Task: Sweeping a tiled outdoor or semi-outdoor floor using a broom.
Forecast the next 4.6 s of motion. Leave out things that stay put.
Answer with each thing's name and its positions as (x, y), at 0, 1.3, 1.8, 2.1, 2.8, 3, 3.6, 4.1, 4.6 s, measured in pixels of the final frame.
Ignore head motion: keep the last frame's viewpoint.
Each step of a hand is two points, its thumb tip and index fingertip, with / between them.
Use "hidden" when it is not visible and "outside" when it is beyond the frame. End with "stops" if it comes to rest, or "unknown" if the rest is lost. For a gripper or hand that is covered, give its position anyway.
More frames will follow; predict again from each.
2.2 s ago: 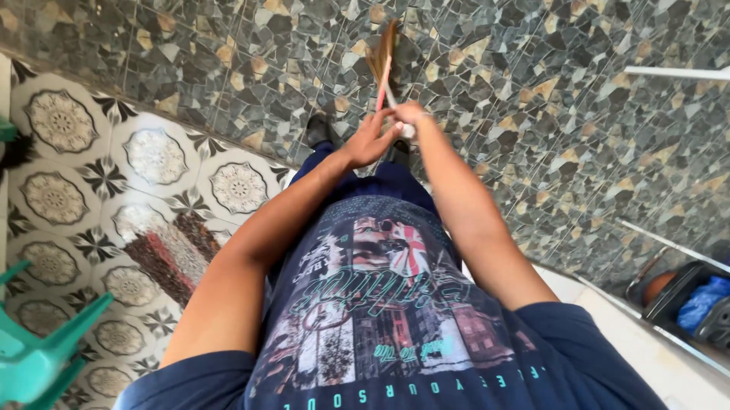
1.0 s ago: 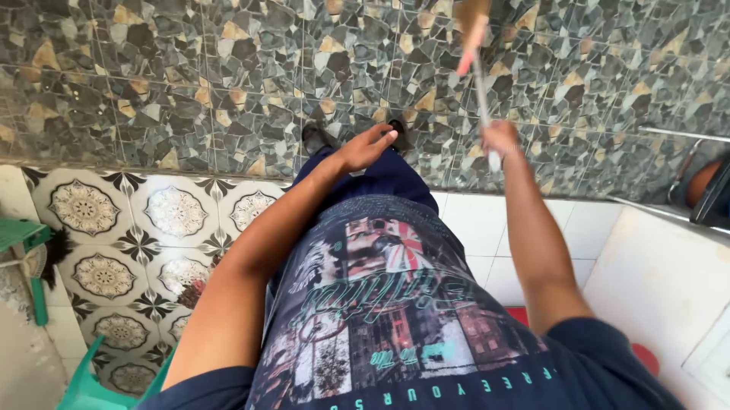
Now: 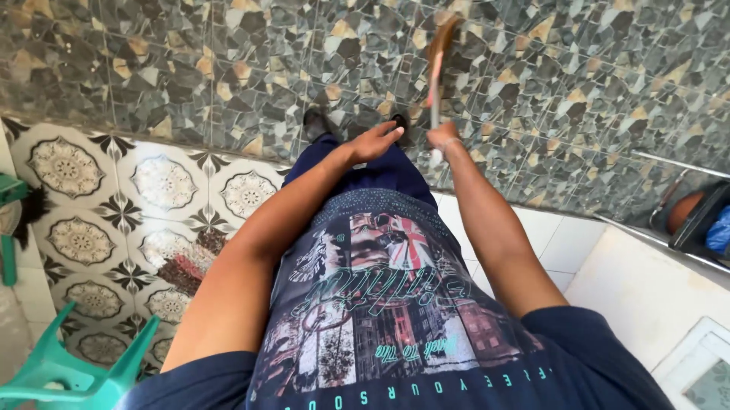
broom with white handle and pink head: (436, 87) (392, 46) (482, 83) (412, 59) (431, 57) (379, 32) (392, 38) (396, 40) (376, 21)
left hand: (400, 130)/(394, 122) (416, 120)/(408, 121) (429, 117)/(421, 118) (435, 91)/(421, 87) (409, 112)/(406, 119) (401, 85)/(399, 97) (377, 81)/(375, 94) (381, 77)/(378, 90) (373, 70)/(374, 82)
right hand: (430, 135)/(432, 134) (406, 99)/(407, 106) (462, 139)/(461, 143) (411, 92)/(407, 101) (406, 115)/(422, 117) (408, 95)/(405, 94) (383, 97)/(392, 94) (427, 144)/(430, 150) (372, 78)/(384, 81)

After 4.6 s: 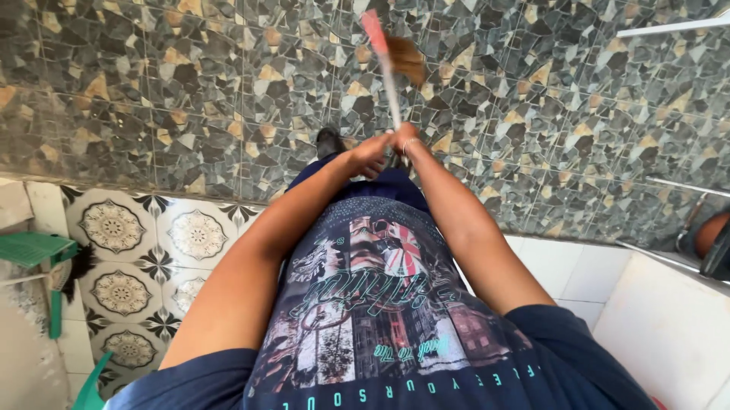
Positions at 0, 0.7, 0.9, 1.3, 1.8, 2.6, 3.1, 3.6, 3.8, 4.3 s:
broom with white handle and pink head: (390, 87) (394, 84) (353, 66) (434, 59) (402, 48) (454, 39) (408, 31) (396, 44) (369, 34) (428, 35)
left hand: (392, 134)/(392, 141) (393, 133)/(390, 138) (389, 133)/(385, 134) (404, 147)/(398, 142) (408, 129)/(402, 126) (421, 130)/(417, 134) (445, 119)/(430, 119) (423, 111)/(421, 124) (423, 106)/(420, 122) (427, 91)/(427, 110)
right hand: (389, 135)/(400, 136) (403, 134)/(408, 132) (388, 134)/(386, 128) (428, 138)/(430, 134) (429, 140)/(429, 130) (456, 121)/(457, 110) (443, 118)/(443, 104) (423, 103)/(421, 100) (433, 110)/(425, 114) (436, 99)/(422, 104)

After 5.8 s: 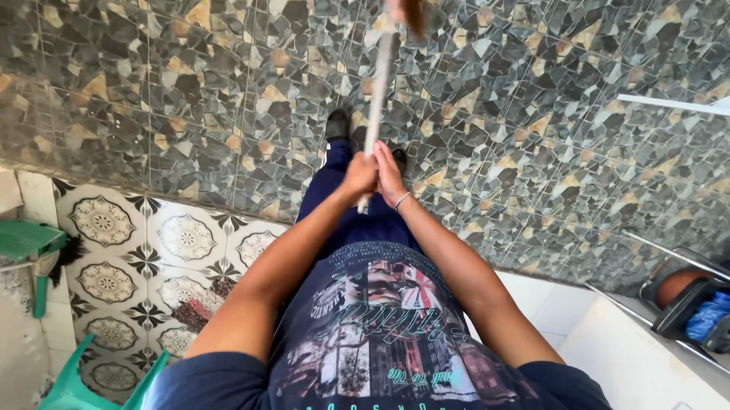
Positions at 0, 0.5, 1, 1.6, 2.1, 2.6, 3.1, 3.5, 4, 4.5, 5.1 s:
broom with white handle and pink head: (381, 82) (309, 65) (343, 61) (370, 71) (363, 69) (331, 64) (377, 38) (425, 50) (366, 32) (402, 29) (439, 42)
left hand: (378, 155)/(380, 166) (335, 130)/(331, 139) (356, 116)/(344, 122) (362, 139)/(353, 138) (350, 135)/(351, 142) (343, 125)/(336, 136) (388, 110)/(378, 112) (419, 125)/(410, 135) (391, 102)/(380, 111) (405, 88)/(391, 87) (447, 119)/(439, 127)
right hand: (380, 148)/(374, 140) (385, 142)/(389, 135) (392, 142)/(397, 138) (385, 135)/(385, 137) (357, 129)/(352, 125) (386, 139)/(386, 132) (438, 130)/(432, 126) (441, 129)/(431, 125) (456, 129)/(447, 126) (457, 127)/(446, 126) (455, 133)/(442, 137)

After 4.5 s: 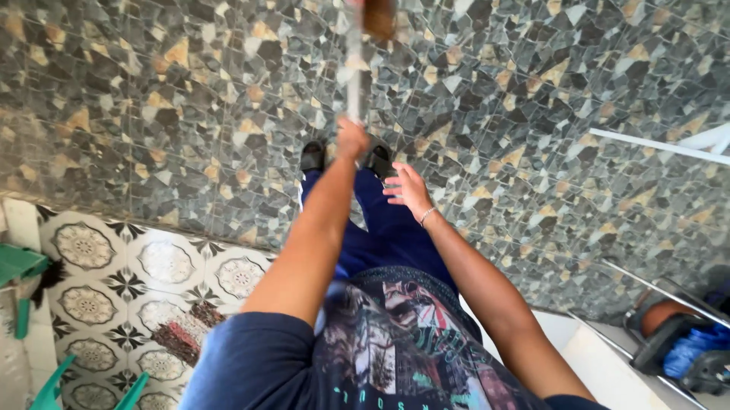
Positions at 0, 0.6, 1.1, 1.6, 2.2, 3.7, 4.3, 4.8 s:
broom with white handle and pink head: (355, 68) (380, 86) (419, 65) (350, 33) outside outside outside outside
left hand: (359, 124)/(347, 122) (391, 159)/(386, 166) (411, 141)/(402, 145) (358, 103)/(355, 89) (348, 103)/(343, 85) (406, 35)/(391, 20) (429, 33)/(417, 20) (416, 32)/(402, 23)
right hand: (401, 168)/(393, 164) (395, 175)/(384, 178) (416, 141)/(409, 153) (364, 99)/(366, 101) (370, 74)/(375, 80) (423, 16)/(429, 14) outside (440, 5)/outside

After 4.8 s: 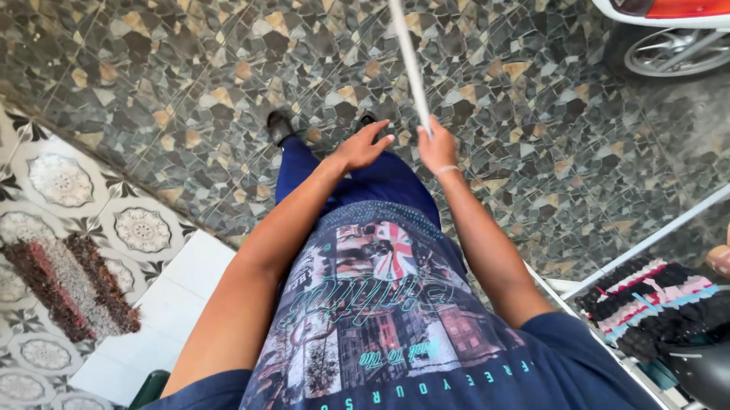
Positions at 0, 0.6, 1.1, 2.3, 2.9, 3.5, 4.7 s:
broom with white handle and pink head: (408, 51) (368, 60) (286, 68) (315, 134) (310, 147) (314, 126) (350, 77)
left hand: (390, 138)/(385, 120) (369, 135)/(365, 118) (309, 134)/(312, 114) (278, 200)/(282, 177) (282, 195)/(280, 169) (289, 172)/(288, 155) (361, 145)/(361, 143)
right hand: (418, 126)/(419, 120) (384, 116)/(381, 121) (319, 122)/(313, 126) (312, 191)/(318, 185) (319, 215)/(321, 208) (310, 180)/(313, 166) (359, 130)/(359, 120)

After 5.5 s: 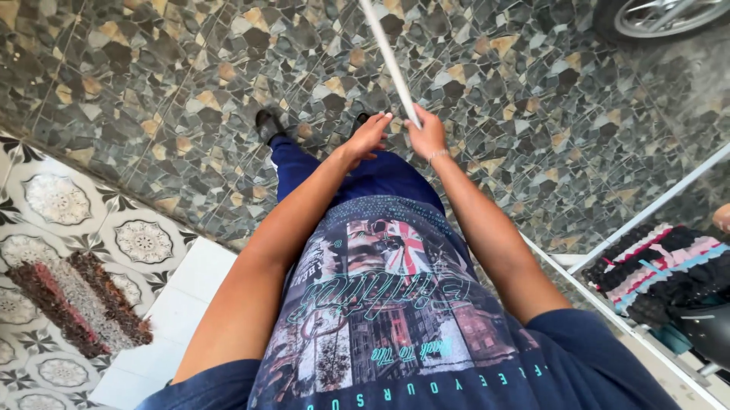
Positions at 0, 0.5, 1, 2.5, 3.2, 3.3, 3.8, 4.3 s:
broom with white handle and pink head: (387, 52) (362, 33) (408, 48) (487, 15) outside outside outside outside
left hand: (389, 116)/(385, 114) (391, 105)/(374, 100) (395, 117)/(390, 115) (470, 65)/(452, 72) (478, 47)/(463, 60) (479, 48)/(464, 62) (484, 27)/(468, 43) (480, 16)/(467, 35)
right hand: (406, 119)/(410, 104) (381, 90)/(382, 81) (407, 114)/(409, 107) (477, 88)/(477, 81) (500, 69)/(503, 57) (481, 65)/(483, 55) (533, 35)/(541, 14) outside

